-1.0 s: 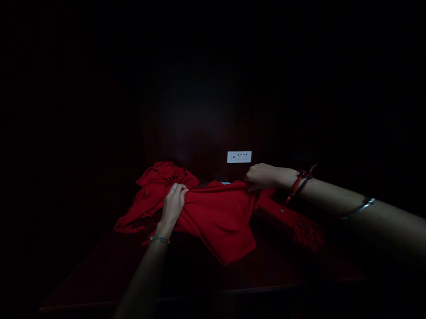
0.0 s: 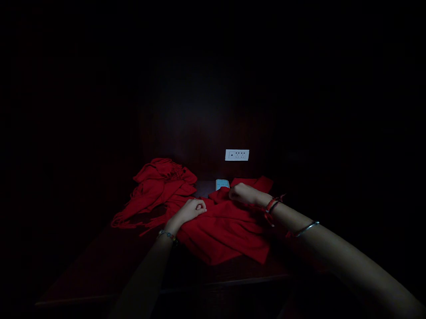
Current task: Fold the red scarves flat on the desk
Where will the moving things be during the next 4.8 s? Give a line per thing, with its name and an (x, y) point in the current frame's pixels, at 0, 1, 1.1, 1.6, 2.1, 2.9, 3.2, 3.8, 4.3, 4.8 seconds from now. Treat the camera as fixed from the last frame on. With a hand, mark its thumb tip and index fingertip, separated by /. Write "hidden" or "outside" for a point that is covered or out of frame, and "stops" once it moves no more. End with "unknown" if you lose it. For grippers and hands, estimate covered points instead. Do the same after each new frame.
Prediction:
red fringed scarf: (220, 229) (207, 212) (205, 212) (201, 222) (205, 223) (205, 221) (207, 223) (207, 224) (202, 215) (207, 203)
left hand: (206, 210)/(205, 211) (187, 193)/(190, 188) (190, 196)/(195, 190) (199, 212)/(198, 205) (203, 204)/(204, 203) (205, 205)/(203, 195) (209, 210)/(209, 203) (204, 200)/(206, 199) (182, 186)/(182, 185) (151, 191)/(147, 191)
right hand: (234, 197)/(231, 201) (251, 192)/(251, 195) (230, 189)/(226, 188) (214, 212)/(211, 212) (215, 211)/(211, 204) (225, 199)/(222, 198) (224, 199)/(223, 200) (215, 204)/(210, 202) (218, 197)/(219, 201) (274, 170)/(272, 173)

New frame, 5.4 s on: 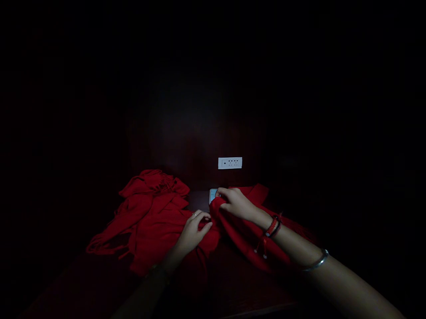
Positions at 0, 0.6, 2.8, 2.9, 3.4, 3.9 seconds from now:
red fringed scarf: (203, 241) (213, 231) (195, 249) (195, 250) (201, 251) (198, 246)
left hand: (211, 224)/(213, 218) (162, 198)/(163, 198) (141, 204)/(139, 204) (144, 204)/(141, 202) (194, 224)/(196, 215) (185, 213)/(188, 213)
right hand: (223, 203)/(216, 202) (244, 206)/(246, 205) (244, 202)/(244, 205) (241, 206)/(240, 207) (231, 238)/(223, 230) (228, 222)/(226, 224)

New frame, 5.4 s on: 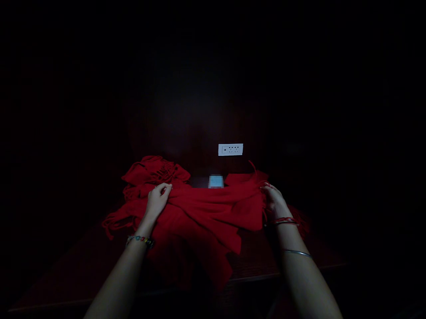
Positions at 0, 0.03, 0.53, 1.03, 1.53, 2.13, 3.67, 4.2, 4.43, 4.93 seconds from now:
red fringed scarf: (203, 217) (203, 219) (199, 228) (213, 220) (204, 231) (218, 226) (226, 227) (220, 230) (220, 226) (221, 235)
left hand: (170, 186)/(172, 190) (172, 186)/(173, 190) (194, 193)/(196, 194) (185, 197)/(185, 199) (192, 202)/(197, 201) (179, 200)/(187, 195) (192, 211)/(196, 201) (187, 203)/(193, 196) (186, 199)/(192, 195) (193, 199)/(199, 200)

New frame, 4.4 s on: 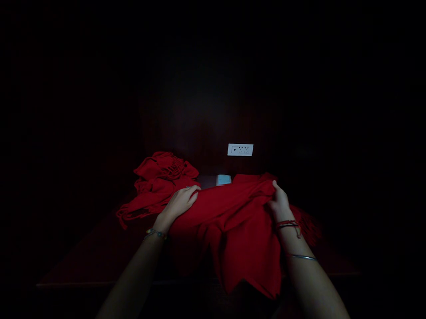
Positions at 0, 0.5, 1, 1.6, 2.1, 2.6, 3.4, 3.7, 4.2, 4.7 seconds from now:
red fringed scarf: (230, 223) (230, 232) (238, 224) (237, 235) (236, 231) (241, 219) (237, 216) (230, 219) (231, 212) (212, 222)
left hand: (197, 194)/(202, 192) (205, 195)/(209, 196) (203, 199)/(204, 199) (192, 189)/(196, 191) (192, 188)/(194, 188) (191, 183)/(192, 181) (189, 187)/(189, 186) (204, 201)/(200, 184) (180, 184)/(179, 178) (163, 196)/(160, 191)

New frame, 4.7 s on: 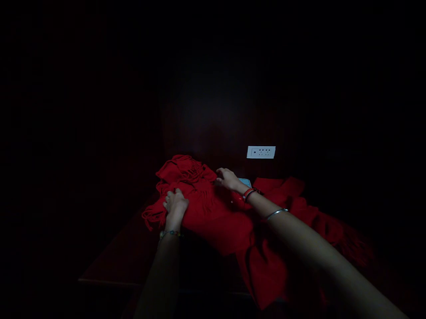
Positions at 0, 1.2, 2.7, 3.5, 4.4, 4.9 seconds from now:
red fringed scarf: (236, 229) (257, 240) (248, 239) (240, 225) (233, 228) (234, 222)
left hand: (185, 199)/(181, 194) (206, 204)/(211, 190) (217, 219)/(218, 209) unknown
right hand: (219, 178)/(217, 174) (251, 205)/(242, 196) (268, 222)/(261, 211) (303, 178)/(292, 174) (232, 203)/(229, 195) (251, 189)/(248, 191)

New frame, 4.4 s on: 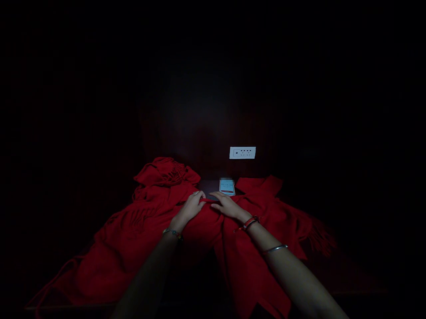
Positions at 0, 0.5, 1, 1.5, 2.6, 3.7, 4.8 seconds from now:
left hand: (204, 200)/(205, 201) (199, 198)/(197, 198) (207, 200)/(207, 200) (202, 196)/(202, 199) (205, 198)/(206, 197) (198, 192)/(200, 191) (201, 195)/(201, 184)
right hand: (212, 204)/(209, 197) (230, 190)/(227, 192) (213, 202)/(212, 203) (212, 208)/(210, 195) (217, 198)/(218, 198) (217, 199)/(219, 197) (221, 194)/(220, 195)

